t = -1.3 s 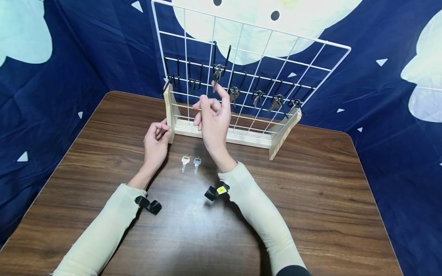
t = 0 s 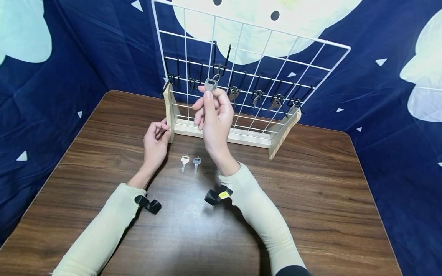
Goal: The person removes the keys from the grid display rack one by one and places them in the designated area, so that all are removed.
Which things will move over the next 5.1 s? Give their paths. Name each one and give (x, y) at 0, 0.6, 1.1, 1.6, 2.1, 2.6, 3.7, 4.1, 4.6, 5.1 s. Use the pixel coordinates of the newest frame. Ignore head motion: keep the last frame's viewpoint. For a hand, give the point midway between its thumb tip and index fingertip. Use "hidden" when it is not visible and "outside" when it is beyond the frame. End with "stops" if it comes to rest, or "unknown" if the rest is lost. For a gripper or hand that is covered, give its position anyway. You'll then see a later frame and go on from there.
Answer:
silver key with ring: (211, 85) (209, 86) (205, 90) (204, 106) (209, 118) (215, 133) (221, 157) (221, 156) (215, 159) (210, 163)
right hand: (197, 89) (196, 91) (195, 93) (195, 109) (201, 121) (206, 135) (214, 151) (214, 151) (211, 154) (207, 156)

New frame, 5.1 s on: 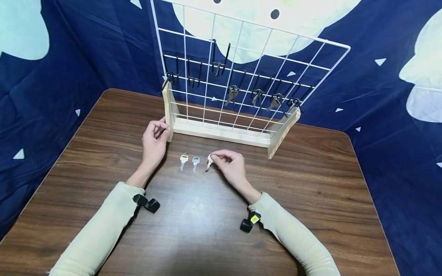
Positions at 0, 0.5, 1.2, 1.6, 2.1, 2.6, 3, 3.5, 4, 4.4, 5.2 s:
right hand: (206, 155) (203, 159) (204, 160) (202, 162) (200, 166) (200, 163) (202, 158) (206, 156) (210, 149) (217, 139) (227, 113)

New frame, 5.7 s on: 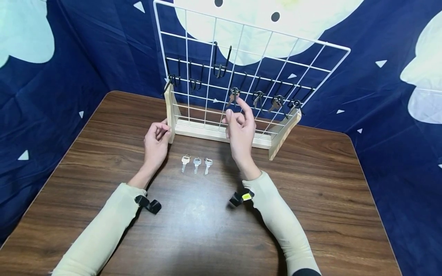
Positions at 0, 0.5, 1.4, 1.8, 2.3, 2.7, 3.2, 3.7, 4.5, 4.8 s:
silver key with ring: (233, 96) (232, 98) (230, 106) (228, 111) (228, 113) (226, 114) (230, 118) (234, 121) (228, 139) (225, 148)
right hand: (226, 103) (220, 105) (221, 108) (223, 108) (223, 108) (222, 111) (227, 116) (232, 118) (225, 136) (221, 145)

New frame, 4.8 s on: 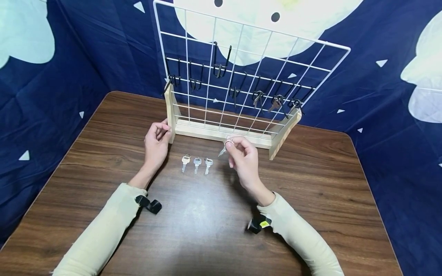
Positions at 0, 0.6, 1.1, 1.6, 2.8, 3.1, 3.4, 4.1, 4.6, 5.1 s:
silver key with ring: (225, 148) (220, 158) (217, 163) (215, 165) (218, 166) (220, 166) (219, 163) (219, 165) stops
right hand: (221, 144) (215, 154) (212, 158) (211, 161) (213, 161) (213, 160) (215, 158) (216, 161) (211, 166) (210, 167)

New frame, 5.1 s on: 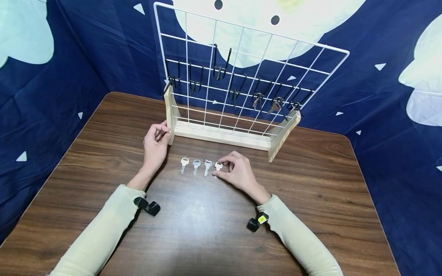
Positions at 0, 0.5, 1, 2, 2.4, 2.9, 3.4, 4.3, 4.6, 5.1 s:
silver key with ring: (257, 101) (257, 101) (257, 101) (257, 101) (257, 101) (257, 101) (257, 101) (254, 104) (254, 106) (254, 110)
right hand: (209, 169) (209, 167) (211, 164) (234, 139) (242, 126) (249, 116) (245, 109) (246, 112) (247, 113) (246, 117)

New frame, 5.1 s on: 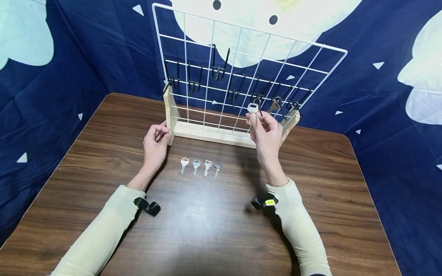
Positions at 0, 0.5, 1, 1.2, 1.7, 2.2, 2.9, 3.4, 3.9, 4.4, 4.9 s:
silver key with ring: (253, 110) (253, 110) (253, 115) (254, 117) (256, 120) (256, 121) (261, 127) (260, 133) (249, 144) (237, 155) (231, 163)
right hand: (245, 117) (248, 114) (250, 115) (252, 115) (252, 116) (253, 117) (257, 121) (257, 128) (247, 138) (233, 152) (227, 160)

